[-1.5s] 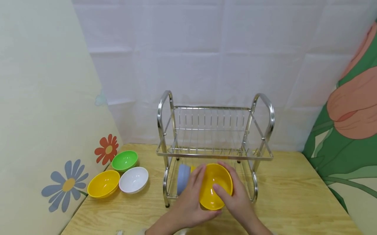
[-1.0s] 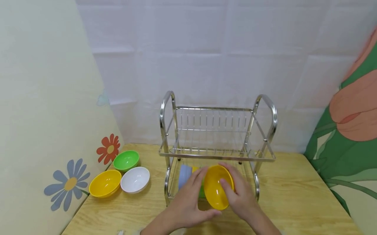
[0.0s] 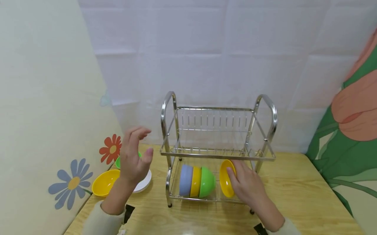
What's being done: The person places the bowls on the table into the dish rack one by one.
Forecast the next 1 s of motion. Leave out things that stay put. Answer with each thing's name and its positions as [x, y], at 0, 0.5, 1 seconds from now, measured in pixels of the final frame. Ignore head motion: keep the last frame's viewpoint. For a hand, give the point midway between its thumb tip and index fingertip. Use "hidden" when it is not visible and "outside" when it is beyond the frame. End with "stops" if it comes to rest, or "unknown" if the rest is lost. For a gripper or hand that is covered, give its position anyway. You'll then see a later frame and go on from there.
yellow plastic bowl: [227, 180] [222, 180] [220, 182]
left hand: [146, 138] [165, 106] [171, 101]
right hand: [221, 164] [215, 164] [211, 164]

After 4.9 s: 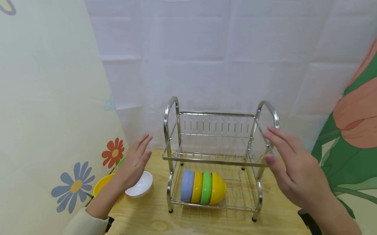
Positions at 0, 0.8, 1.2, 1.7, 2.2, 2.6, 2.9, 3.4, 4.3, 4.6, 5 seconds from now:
white plastic bowl: [140, 185] [140, 185] [140, 185] [140, 185] [140, 185] [141, 182] [144, 184] [147, 185] [149, 186] [150, 186] [148, 183]
left hand: [146, 144] [135, 167] [132, 172] [133, 176] [134, 180] [136, 184] [138, 187] [141, 187] [142, 189] [143, 188] [140, 185]
right hand: [257, 143] [259, 116] [256, 114] [256, 117] stops

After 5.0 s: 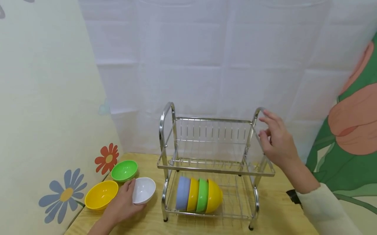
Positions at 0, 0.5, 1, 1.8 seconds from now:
white plastic bowl: [143, 191] [138, 191] [137, 189] [125, 186]
left hand: [134, 192] [129, 192] [130, 191] [119, 187]

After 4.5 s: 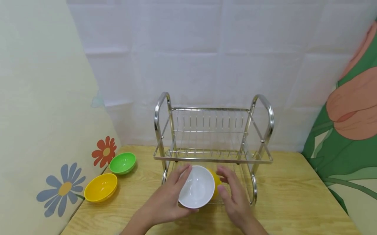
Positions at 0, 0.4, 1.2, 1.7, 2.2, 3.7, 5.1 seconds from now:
white plastic bowl: [196, 187] [203, 186] [208, 186] [213, 185] [229, 181] [226, 183] [220, 184]
left hand: [188, 189] [194, 188] [198, 187] [196, 187] [169, 177] [147, 121] [160, 111]
right hand: [211, 176] [208, 175] [207, 173] [211, 171] [227, 164] [217, 166] [208, 167]

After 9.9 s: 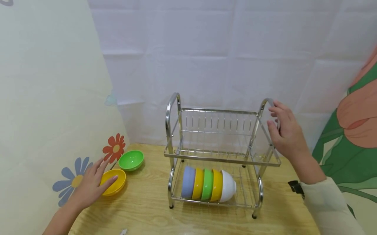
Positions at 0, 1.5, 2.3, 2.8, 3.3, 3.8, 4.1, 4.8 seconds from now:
yellow plastic bowl: [112, 182] [113, 183] [113, 183] [113, 184] [115, 181] [126, 176] [133, 177] [154, 181]

